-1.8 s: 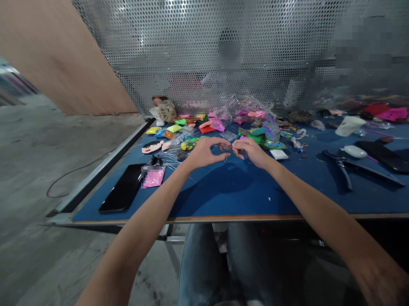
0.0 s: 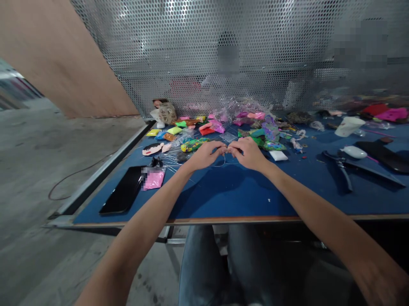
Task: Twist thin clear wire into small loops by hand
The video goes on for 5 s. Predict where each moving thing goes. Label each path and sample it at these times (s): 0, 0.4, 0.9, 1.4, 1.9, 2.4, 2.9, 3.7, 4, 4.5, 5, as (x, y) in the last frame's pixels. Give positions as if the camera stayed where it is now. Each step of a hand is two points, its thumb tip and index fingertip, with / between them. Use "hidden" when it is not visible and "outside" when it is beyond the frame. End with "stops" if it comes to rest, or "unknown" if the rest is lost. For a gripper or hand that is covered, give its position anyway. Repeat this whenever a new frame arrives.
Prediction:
thin clear wire: (224, 158) (229, 148) (227, 150) (226, 154) (228, 147) (224, 152) (228, 145) (225, 149) (223, 148) (222, 147) (228, 148)
left hand: (226, 148)/(226, 154) (227, 152)/(227, 142) (227, 149)/(225, 149) (226, 148)/(226, 149) (228, 148)/(226, 146) (226, 148)/(225, 148) (228, 151)/(223, 147) (222, 147)/(222, 147) (221, 147)/(220, 144) (220, 146)/(219, 146) (227, 153)/(227, 148)
right hand: (230, 149)/(230, 155) (231, 144)/(233, 154) (230, 145)/(231, 155) (231, 146)/(230, 154) (231, 145)/(233, 154) (229, 146)/(226, 149) (232, 142)/(229, 145) (227, 148)/(224, 150) (226, 148)/(224, 149) (230, 147)/(224, 146) (230, 144)/(229, 146)

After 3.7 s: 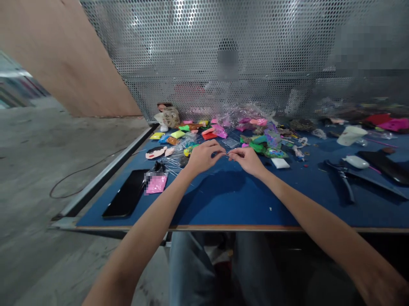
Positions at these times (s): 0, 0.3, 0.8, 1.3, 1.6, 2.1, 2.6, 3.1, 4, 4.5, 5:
thin clear wire: (228, 156) (226, 154) (225, 154) (231, 155) (232, 155) (229, 160) (232, 155) (232, 163) (226, 164) (225, 163) (226, 160)
left hand: (225, 154)/(225, 153) (224, 154)/(223, 150) (223, 153)/(222, 152) (230, 160)/(230, 155) (230, 158)/(229, 156) (230, 157)/(228, 154) (231, 152)/(229, 150) (233, 162)/(231, 164) (228, 157)/(227, 158) stops
right hand: (230, 155)/(227, 156) (229, 155)/(227, 156) (233, 154)/(227, 153) (233, 152)/(232, 153) (232, 152)/(234, 153) (232, 155)/(231, 160) (234, 152)/(234, 157) (235, 155)/(240, 164) (230, 159)/(231, 167) stops

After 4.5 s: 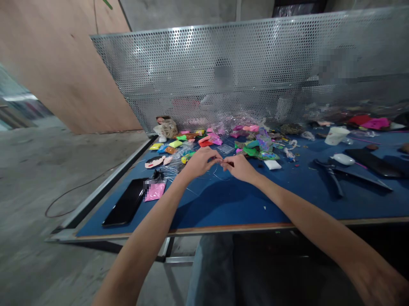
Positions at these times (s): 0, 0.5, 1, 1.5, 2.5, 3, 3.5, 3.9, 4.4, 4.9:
thin clear wire: (220, 167) (221, 164) (228, 157) (228, 152) (229, 147) (226, 152) (224, 156) (225, 156) (225, 153) (227, 161)
left hand: (221, 160)/(221, 161) (222, 159)/(221, 160) (225, 163)/(227, 163) (231, 166)/(227, 158) (228, 160)/(228, 150) (226, 158)/(227, 158) (224, 163)/(224, 165) (224, 163)/(225, 166) (227, 158)/(231, 161) (225, 159)/(224, 153)
right hand: (222, 164)/(224, 171) (224, 162)/(224, 168) (228, 155)/(226, 160) (228, 153)/(225, 154) (227, 152)/(225, 153) (228, 154)/(225, 154) (227, 156)/(223, 157) (227, 155)/(223, 157) (230, 150)/(227, 152) (230, 153)/(229, 157)

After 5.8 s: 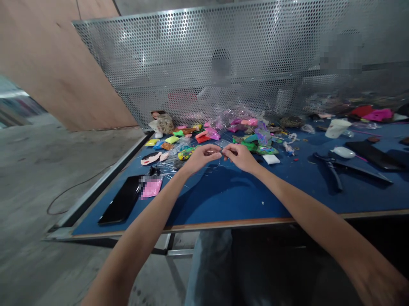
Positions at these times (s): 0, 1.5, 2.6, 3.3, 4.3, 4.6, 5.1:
thin clear wire: (219, 160) (221, 158) (220, 149) (216, 167) (213, 164) (217, 162) (219, 154)
left hand: (222, 155)/(221, 152) (221, 157)/(223, 157) (219, 148)/(214, 155) (220, 155)/(216, 155) (215, 151)/(221, 149) (219, 155)/(219, 151) (217, 156)/(216, 161)
right hand: (223, 151)/(223, 157) (224, 152)/(224, 159) (222, 153)/(223, 155) (220, 159)/(222, 167) (222, 154)/(224, 163) (223, 152)/(224, 160) (226, 147)/(224, 152)

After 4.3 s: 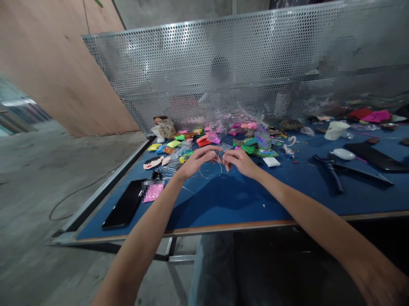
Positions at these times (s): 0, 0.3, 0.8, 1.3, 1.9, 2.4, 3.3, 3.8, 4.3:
thin clear wire: (214, 167) (218, 166) (220, 157) (222, 156) (221, 156) (224, 158) (222, 162) (220, 165) (222, 166)
left hand: (216, 155)/(222, 152) (220, 158)/(221, 155) (218, 160)/(218, 164) (218, 155)/(219, 149) (221, 153)/(218, 158) (222, 157)/(223, 156) (222, 160)/(223, 157) (222, 158)/(223, 161) (223, 160)/(224, 163)
right hand: (223, 157)/(225, 166) (224, 156)/(225, 163) (227, 150)/(225, 155) (227, 151)/(230, 157) (223, 153)/(222, 161) (227, 151)/(232, 159) (225, 157)/(231, 168) stops

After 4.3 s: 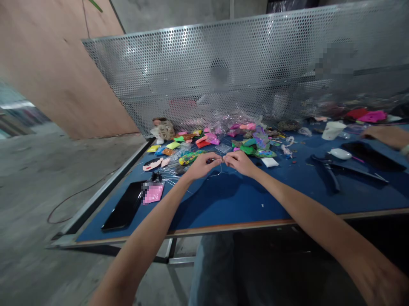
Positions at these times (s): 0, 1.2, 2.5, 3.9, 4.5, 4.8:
thin clear wire: (221, 167) (219, 167) (221, 164) (219, 158) (221, 167) (222, 172)
right hand: (224, 158)/(229, 167) (222, 159)/(225, 168) (224, 155)/(227, 163) (222, 158)/(221, 158) (222, 162)/(222, 166) (220, 165)/(223, 168)

